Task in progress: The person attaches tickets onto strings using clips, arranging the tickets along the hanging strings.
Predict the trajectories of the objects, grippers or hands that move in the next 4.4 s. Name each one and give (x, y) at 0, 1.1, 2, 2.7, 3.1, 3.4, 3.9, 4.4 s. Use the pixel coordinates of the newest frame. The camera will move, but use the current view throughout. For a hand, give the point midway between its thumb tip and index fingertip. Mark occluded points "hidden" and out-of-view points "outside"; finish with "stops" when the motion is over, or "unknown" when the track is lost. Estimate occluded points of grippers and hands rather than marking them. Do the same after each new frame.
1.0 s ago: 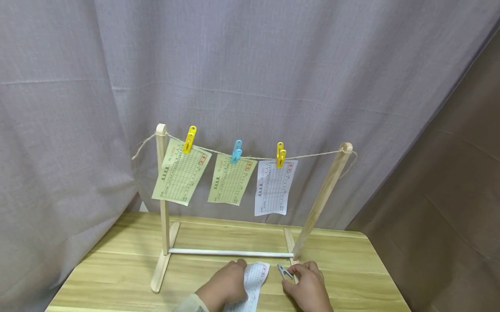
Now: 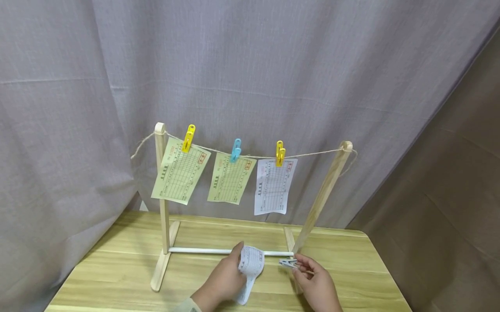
white paper ticket: (250, 272) (267, 247) (288, 229) (297, 214) (304, 204) (308, 198) (310, 193) (311, 190)
gray clothespin: (290, 263) (307, 239) (320, 207) (326, 179) (328, 160) (330, 152) (325, 144) (322, 145)
left hand: (249, 256) (272, 243) (287, 226) (297, 205) (304, 196) (307, 192) (308, 186) (309, 185)
right hand: (301, 260) (319, 236) (333, 203) (338, 174) (343, 153) (345, 144) (340, 135) (334, 136)

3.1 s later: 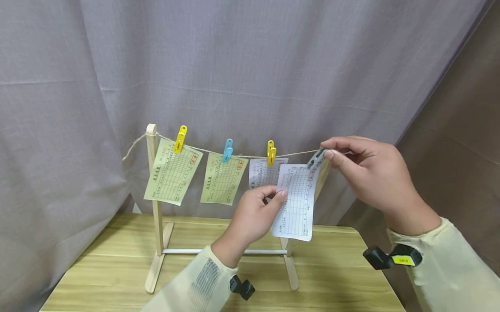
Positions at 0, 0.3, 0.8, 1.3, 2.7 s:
white paper ticket: (295, 202) (298, 196) (300, 191) (301, 189) hidden
gray clothespin: (316, 159) (318, 150) (314, 143) (311, 144) hidden
left hand: (295, 194) (298, 190) (299, 185) (301, 183) unknown
right hand: (332, 151) (333, 143) (328, 134) (323, 135) unknown

